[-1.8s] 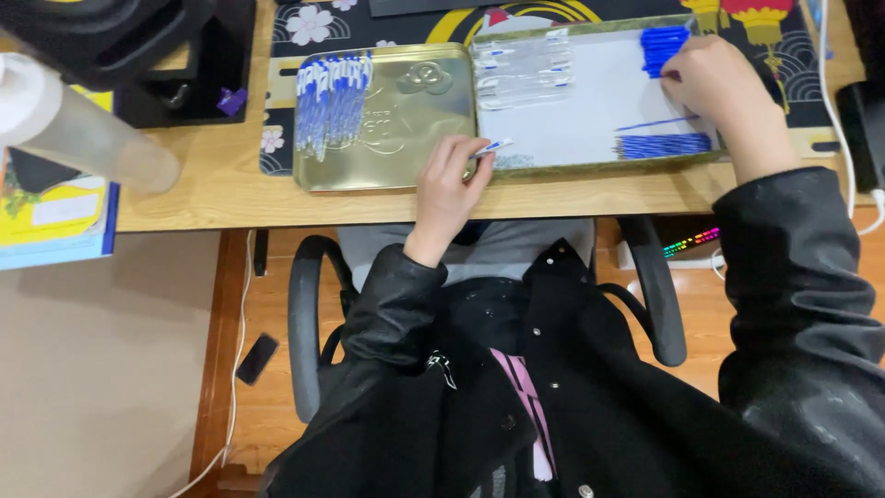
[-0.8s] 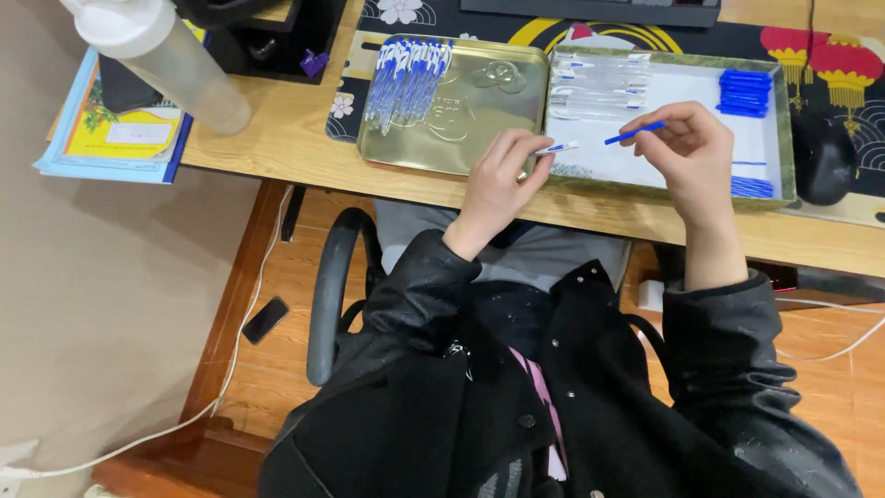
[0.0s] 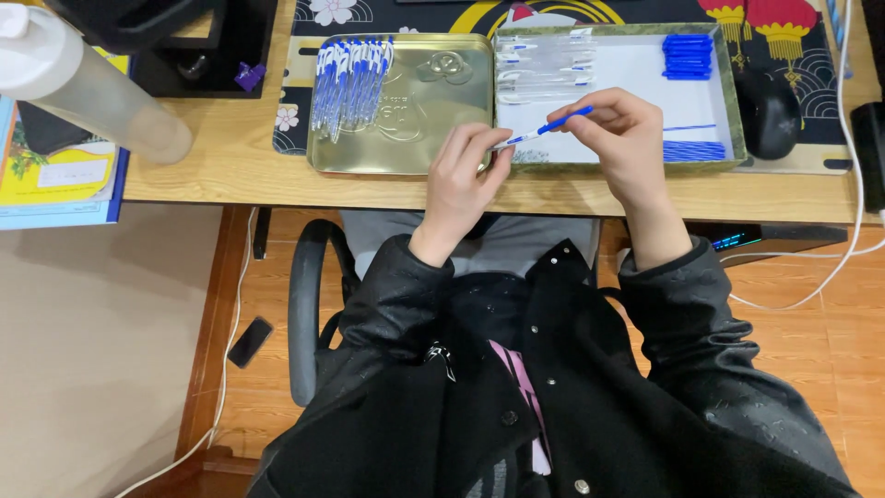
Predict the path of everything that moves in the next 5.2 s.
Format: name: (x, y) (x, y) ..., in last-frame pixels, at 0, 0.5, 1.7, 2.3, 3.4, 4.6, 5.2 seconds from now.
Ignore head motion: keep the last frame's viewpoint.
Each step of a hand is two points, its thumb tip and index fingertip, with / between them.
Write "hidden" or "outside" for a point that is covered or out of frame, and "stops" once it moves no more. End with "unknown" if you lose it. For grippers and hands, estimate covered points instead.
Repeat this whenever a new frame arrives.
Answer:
clear pen barrel with white and blue clip: (509, 142) (506, 143) (515, 146) (508, 152) (508, 135) (330, 45) hidden
blue pen plunger: (564, 119) (559, 125) (541, 144) (532, 152) (545, 127) hidden hidden
left hand: (508, 147)/(508, 134) (506, 146)/(507, 131) (506, 153)/(509, 140) (505, 157)/(507, 144) (515, 143)/(509, 124) (361, 55)/(346, 37) (469, 81)/(473, 63)
right hand: (566, 117)/(564, 111) (557, 128)/(554, 117) (554, 151)/(544, 144) (548, 166)/(532, 154) (555, 160)/(548, 126) (550, 162)/(533, 156) (554, 159)/(541, 154)

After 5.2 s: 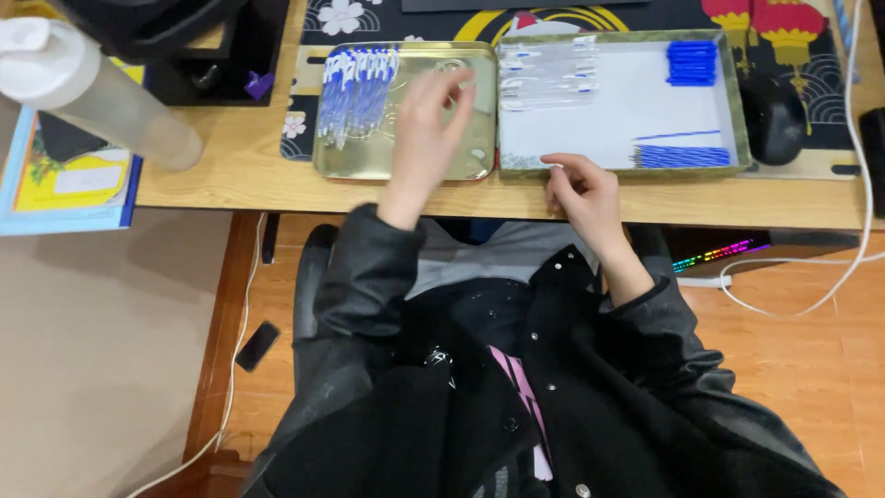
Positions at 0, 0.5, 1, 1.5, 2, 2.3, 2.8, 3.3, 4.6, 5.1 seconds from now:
clear pen barrel with white and blue clip: hidden (563, 41) (563, 25) (442, 136) (457, 139) (464, 137) (474, 139) (504, 156) (487, 161) (493, 162)
small metal spring: hidden hidden hidden hidden hidden hidden (559, 142) (549, 124) hidden hidden
left hand: (470, 94)/(474, 76) (508, 154)/(511, 145) (509, 139)/(511, 132) (458, 133)/(463, 102) (468, 144)/(472, 116) (472, 144)/(471, 115) (481, 149)/(484, 125) (506, 164)/(503, 151) (503, 164)/(503, 149) (511, 167)/(510, 153)
right hand: (555, 169)/(542, 164) (604, 57)/(602, 43) (605, 44)/(608, 39) (524, 148)/(526, 152) (550, 159)/(552, 163) (555, 158)/(559, 164) (567, 134)/(559, 131) (557, 124)/(554, 119) (606, 131)/(600, 123) (675, 150)/(676, 148)

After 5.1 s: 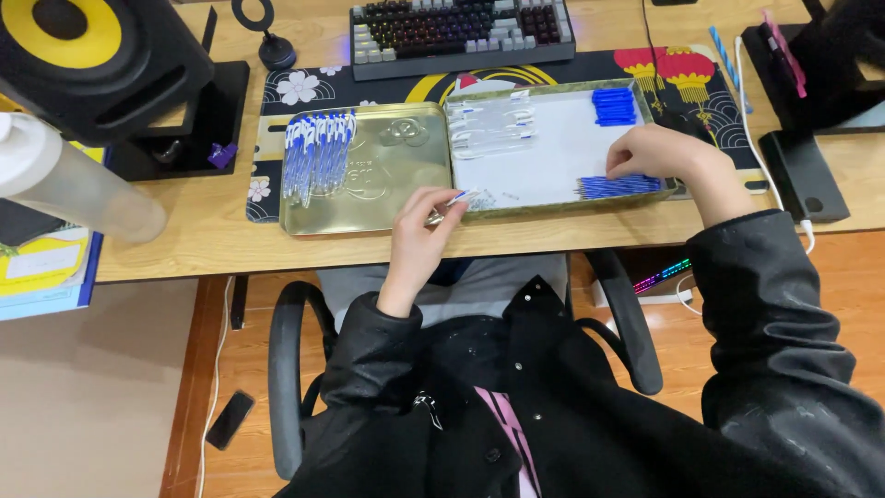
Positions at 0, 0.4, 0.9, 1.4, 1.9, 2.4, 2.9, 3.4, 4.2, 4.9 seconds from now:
clear pen barrel with white and blue clip: (448, 205) (449, 206) (444, 207) (441, 207) (468, 223) (469, 221) (460, 215) (469, 214) (471, 213) (460, 216)
thin blue ink refill: hidden (614, 174) (590, 169) (589, 141) (520, 205) (528, 204) (521, 191) (545, 164) (510, 189) hidden
left hand: (464, 207)/(462, 195) (464, 208)/(464, 198) (458, 208)/(458, 196) (455, 209)/(451, 197) (486, 223)/(485, 211) (485, 226)/(484, 208) (477, 217)/(473, 210) stops
right hand: (608, 180)/(610, 178) (608, 171)/(608, 176) (610, 174)/(616, 182) (603, 162)/(603, 155) (533, 212)/(521, 208) (521, 212)/(506, 208) (534, 185)/(528, 179) (554, 158)/(544, 157) (512, 189)/(503, 186) (604, 131)/(615, 140)

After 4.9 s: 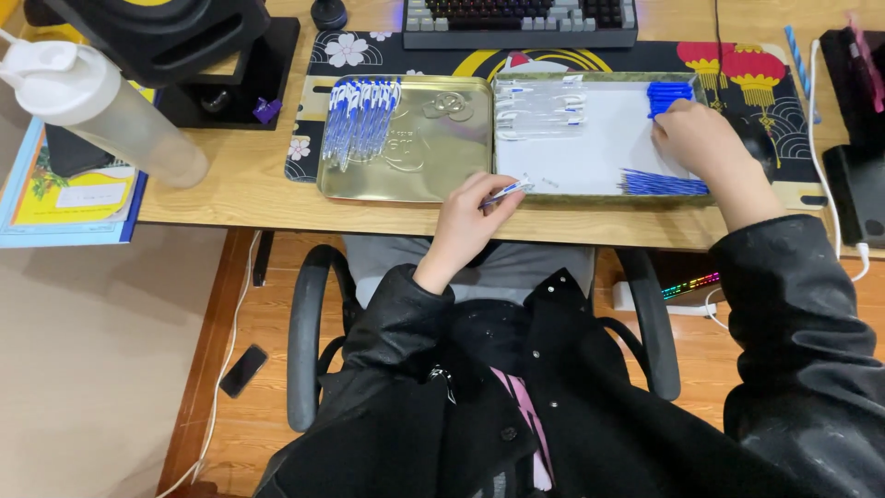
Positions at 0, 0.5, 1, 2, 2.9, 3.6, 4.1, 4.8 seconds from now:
clear pen barrel with white and blue clip: (501, 194) (502, 193) (512, 199) (497, 196) (508, 197) (492, 180) (488, 176) (491, 183)
blue pen plunger: (661, 115) (660, 117) (635, 126) (538, 183) (533, 189) (522, 173) (515, 168) (522, 177)
left hand: (518, 197)/(516, 188) (519, 196)/(516, 189) (528, 203)/(525, 197) (522, 193)/(507, 202) (519, 201)/(521, 187) (492, 189)/(493, 175) (492, 181)/(490, 166) (498, 189)/(491, 164)
right hand: (659, 124)/(668, 136) (668, 129)/(670, 138) (634, 107)/(627, 101) (551, 182)/(549, 171) (534, 193)/(536, 186) (536, 198)/(524, 172) (533, 202)/(528, 163) (532, 207)/(524, 178)

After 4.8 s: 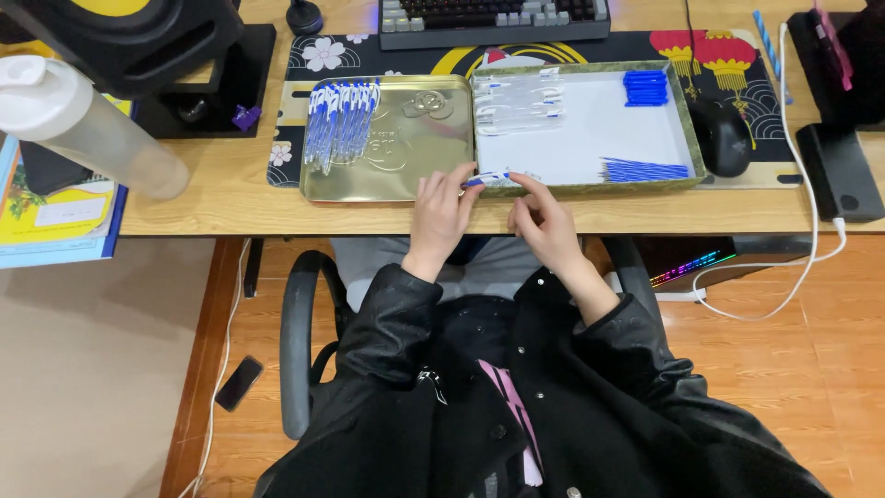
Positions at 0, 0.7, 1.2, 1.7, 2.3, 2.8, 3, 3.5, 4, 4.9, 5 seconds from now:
clear pen barrel with white and blue clip: (476, 181) (473, 157) (476, 165) (401, 100) (307, 103) hidden hidden hidden hidden hidden hidden
blue pen plunger: (506, 174) (504, 146) (506, 157) (422, 71) hidden hidden hidden hidden hidden hidden hidden
clear pen barrel with white and blue clip: hidden hidden hidden hidden hidden hidden hidden (506, 77) (456, 139) stops
left hand: (483, 187)/(474, 163) (481, 164)/(468, 155) (487, 170)/(474, 149) (404, 113)/(397, 95) (317, 111)/(315, 109) (473, 146)/(471, 146) (475, 151)/(469, 154) (476, 151)/(470, 157) (453, 150)/(450, 134) (462, 148)/(457, 143) (460, 149)/(461, 142)
right hand: (518, 203)/(509, 175) (520, 203)/(521, 158) (512, 202)/(507, 155) (512, 199)/(520, 148) (508, 198)/(512, 156) (521, 163)/(516, 153) (507, 115)/(504, 117) (497, 105)/(506, 113) (466, 152)/(450, 128) (508, 177)/(502, 174) (508, 174)/(503, 172)

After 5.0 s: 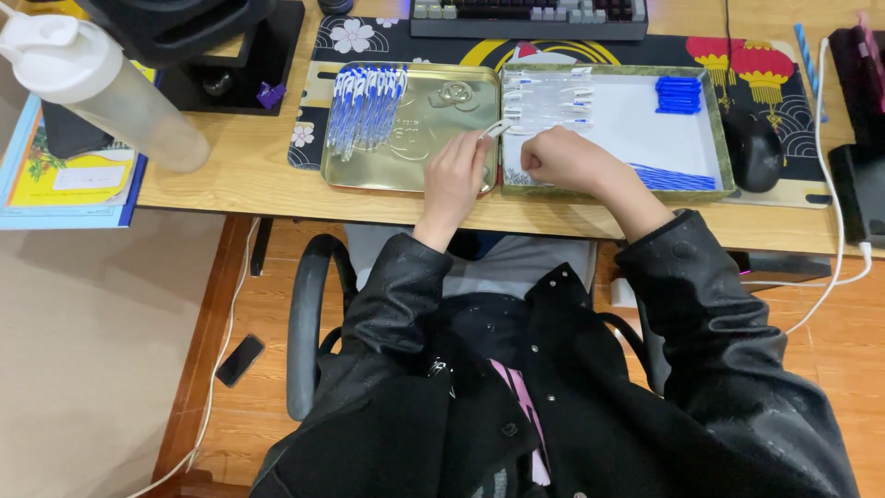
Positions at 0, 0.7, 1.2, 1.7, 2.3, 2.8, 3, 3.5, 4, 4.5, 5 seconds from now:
clear pen barrel with white and blue clip: (489, 131) (500, 142) (499, 143) (501, 144) (502, 143) (501, 144) (502, 144) (514, 199) (498, 203) (495, 182) (534, 169)
small metal spring: (527, 170) (541, 126) (528, 136) (525, 136) hidden hidden hidden hidden hidden hidden hidden
thin blue ink refill: hidden hidden hidden hidden hidden (673, 177) (673, 175) (598, 160) (562, 155) (584, 138) (626, 118)
left hand: (489, 144)/(489, 137) (504, 151)/(498, 139) (504, 150)/(501, 139) (505, 150)/(503, 139) (503, 150)/(500, 142) (506, 151)/(502, 143) (506, 152)/(502, 141) (534, 176)/(537, 163) (513, 174)/(515, 168) (523, 186)/(514, 165) (536, 174)/(536, 166)
right hand: (533, 173)/(527, 170) (554, 125)/(545, 117) (537, 134)/(533, 126) (530, 136)/(528, 128) (635, 154)/(647, 154) (648, 175)/(653, 174) (651, 174)/(656, 174) (586, 167)/(581, 160) (570, 160)/(567, 148) (579, 140)/(578, 134) (627, 116)/(628, 110)

